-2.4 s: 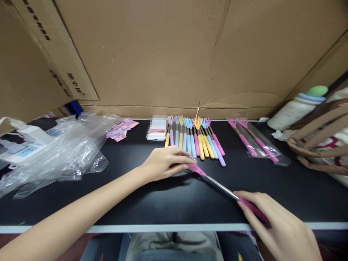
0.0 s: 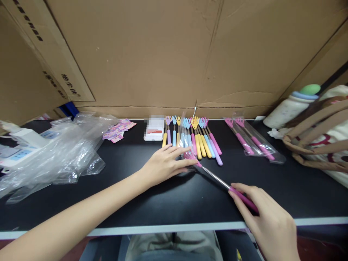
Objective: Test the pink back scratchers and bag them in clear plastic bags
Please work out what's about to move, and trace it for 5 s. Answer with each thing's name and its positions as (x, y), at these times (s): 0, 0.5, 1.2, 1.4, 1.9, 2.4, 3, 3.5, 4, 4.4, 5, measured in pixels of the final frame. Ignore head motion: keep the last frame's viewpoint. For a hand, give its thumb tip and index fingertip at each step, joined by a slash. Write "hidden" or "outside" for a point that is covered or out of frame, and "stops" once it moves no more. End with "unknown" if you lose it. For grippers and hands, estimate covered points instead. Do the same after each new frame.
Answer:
pink back scratcher: (217, 180) (218, 181) (218, 183) (218, 183) (221, 185) (223, 169) (207, 167) (189, 160) (180, 157) (178, 156) (161, 158)
clear plastic bag: (185, 140) (185, 141) (183, 143) (183, 144) (184, 145) (186, 145) (178, 151) (153, 146) (148, 150) (151, 151) (153, 157)
left hand: (187, 167)/(196, 161) (182, 161)/(191, 154) (182, 160)/(194, 160) (182, 160)/(194, 162) (186, 159)/(197, 157) (186, 146)/(197, 146) (199, 165)/(213, 162) (202, 165)/(209, 162) (181, 157)/(188, 156) (181, 158)/(191, 155) (187, 164)/(196, 152)
right hand: (233, 196)/(232, 188) (234, 198)/(231, 192) (236, 202)/(235, 194) (235, 202)/(234, 193) (240, 203)/(237, 193) (244, 185)/(247, 176) (227, 180)/(228, 176) (214, 170)/(211, 162) (217, 171)/(210, 163) (210, 165)/(203, 161) (192, 166)/(189, 159)

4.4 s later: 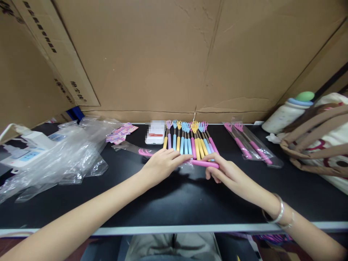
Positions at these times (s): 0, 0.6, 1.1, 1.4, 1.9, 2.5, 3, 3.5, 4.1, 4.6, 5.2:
pink back scratcher: (178, 159) (162, 161) (162, 158) (157, 159) (156, 161) (157, 162) (157, 162) (171, 151) (169, 155) (168, 152) (177, 166)
clear plastic bag: (152, 154) (154, 159) (155, 158) (152, 159) (151, 161) (153, 161) (154, 161) (167, 151) (165, 158) (165, 155) (170, 173)
left hand: (180, 161)/(190, 158) (186, 166)/(195, 155) (182, 167)/(185, 157) (183, 168)/(182, 163) (186, 170)/(184, 164) (186, 172)/(185, 164) (186, 179)/(187, 169) (175, 154)/(178, 148) (184, 156)/(181, 159) (181, 156)/(178, 157) (192, 162)/(190, 161)
right hand: (208, 168)/(202, 164) (191, 169)/(188, 161) (196, 159)/(186, 157) (191, 166)/(185, 162) (191, 168)/(189, 165) (192, 172)/(190, 169) (192, 172)/(192, 171) (206, 153)/(205, 153) (210, 144)/(213, 152) (208, 144)/(208, 157) (211, 139)/(205, 152)

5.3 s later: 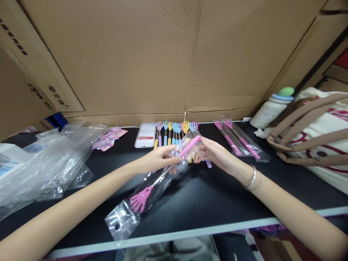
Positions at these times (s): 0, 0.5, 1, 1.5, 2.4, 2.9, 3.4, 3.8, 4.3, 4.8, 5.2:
pink back scratcher: (169, 168) (178, 168) (181, 164) (182, 166) (191, 170) (191, 171) (193, 172) (196, 173) (195, 173) (198, 174) (199, 178)
clear plastic bag: (162, 178) (174, 180) (182, 177) (184, 178) (196, 182) (195, 183) (197, 184) (200, 185) (200, 185) (204, 185) (205, 188)
left hand: (185, 159)/(183, 160) (185, 145)/(179, 150) (175, 128)/(176, 128) (176, 132)/(177, 128) (175, 131)/(178, 131) (176, 132)/(176, 133) (176, 133)/(177, 133) (177, 133)/(178, 134) (177, 132)/(177, 132) (179, 135)/(177, 134) (179, 139)/(176, 138)
right hand: (199, 137)/(193, 149) (187, 134)/(184, 131) (179, 131)/(174, 127) (183, 131)/(178, 127) (183, 131)/(183, 131) (180, 133)/(181, 132) (184, 133)/(183, 131) (186, 133)/(185, 134) (183, 133)/(185, 135) (184, 134)/(187, 131) (183, 138)/(186, 133)

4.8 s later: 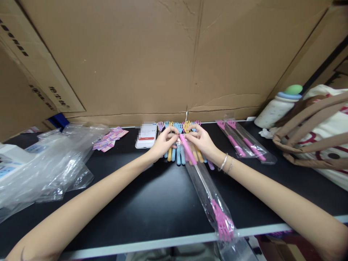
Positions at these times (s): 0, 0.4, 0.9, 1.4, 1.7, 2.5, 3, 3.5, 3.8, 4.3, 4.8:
pink back scratcher: (200, 176) (201, 180) (201, 182) (200, 182) (197, 181) (180, 156) (180, 159) (212, 115) (248, 93) (218, 135) (201, 157)
clear plastic bag: (206, 188) (207, 191) (207, 193) (206, 193) (202, 191) (184, 166) (184, 169) (212, 118) (246, 96) (219, 135) (201, 157)
left hand: (180, 135)/(178, 135) (179, 139)/(177, 138) (178, 140)/(180, 140) (181, 139)/(181, 140) (180, 138)/(180, 139) (162, 115)/(163, 115) (163, 115)/(165, 115) (166, 119)/(171, 119) (190, 162)/(193, 169) (211, 208)/(202, 209) (212, 219)/(200, 216)
right hand: (185, 135)/(188, 131) (184, 139)/(187, 134) (185, 140)/(184, 137) (186, 140)/(181, 139) (185, 139)/(179, 137) (177, 153)/(172, 150) (175, 155)/(171, 150) (211, 114)/(208, 110) (241, 98)/(247, 92) (219, 133)/(217, 135) (203, 152)/(199, 154)

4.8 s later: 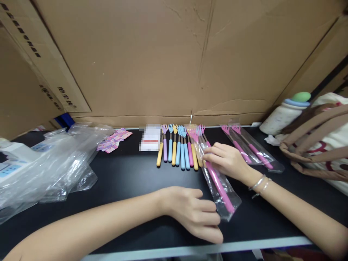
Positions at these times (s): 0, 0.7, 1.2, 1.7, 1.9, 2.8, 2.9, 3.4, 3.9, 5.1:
pink back scratcher: (207, 162) (188, 164) (182, 166) (179, 163) (178, 162) (178, 162) (178, 162) (178, 163) (177, 163) (179, 165)
clear plastic bag: (207, 162) (189, 162) (183, 164) (180, 163) (179, 162) (179, 162) (179, 162) (179, 163) (178, 162) (179, 165)
left hand: (220, 230)/(207, 226) (179, 165)/(179, 166) (186, 173)/(183, 154) (184, 167)/(178, 153) (183, 165)/(177, 152) (183, 165)/(179, 154) (183, 165)/(179, 155) (181, 164)/(178, 154) (180, 166)/(179, 156) (183, 168)/(180, 158)
right hand: (208, 157)/(204, 159) (188, 159)/(188, 162) (185, 160)/(181, 163) (188, 157)/(185, 153) (185, 161)/(184, 155) (188, 160)/(183, 155) (188, 159)/(184, 155) (184, 167)/(180, 163) (183, 168)/(178, 166) (182, 166)/(181, 163)

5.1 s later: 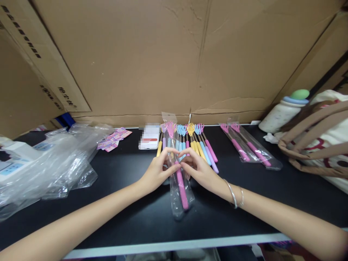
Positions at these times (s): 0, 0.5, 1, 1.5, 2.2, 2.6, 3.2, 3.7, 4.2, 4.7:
pink back scratcher: (177, 162) (176, 159) (183, 148) (250, 135) (246, 141) stops
clear plastic bag: (177, 162) (176, 159) (182, 147) (248, 133) (246, 140) stops
left hand: (181, 165)/(178, 156) (178, 160)/(177, 154) (178, 160)/(179, 154) (178, 170)/(184, 175) (180, 178)/(187, 186) (180, 179)/(187, 187) (179, 179)/(184, 186) (179, 178)/(184, 186) (179, 177)/(185, 186) (180, 181)/(184, 188)
right hand: (180, 164)/(180, 160) (178, 168)/(176, 159) (188, 160)/(184, 154) (254, 142)/(248, 138) (252, 147)/(250, 145) (240, 146)/(235, 144) (186, 175)/(188, 180) (187, 174)/(186, 177) (187, 173)/(185, 176) (183, 180)/(187, 184)

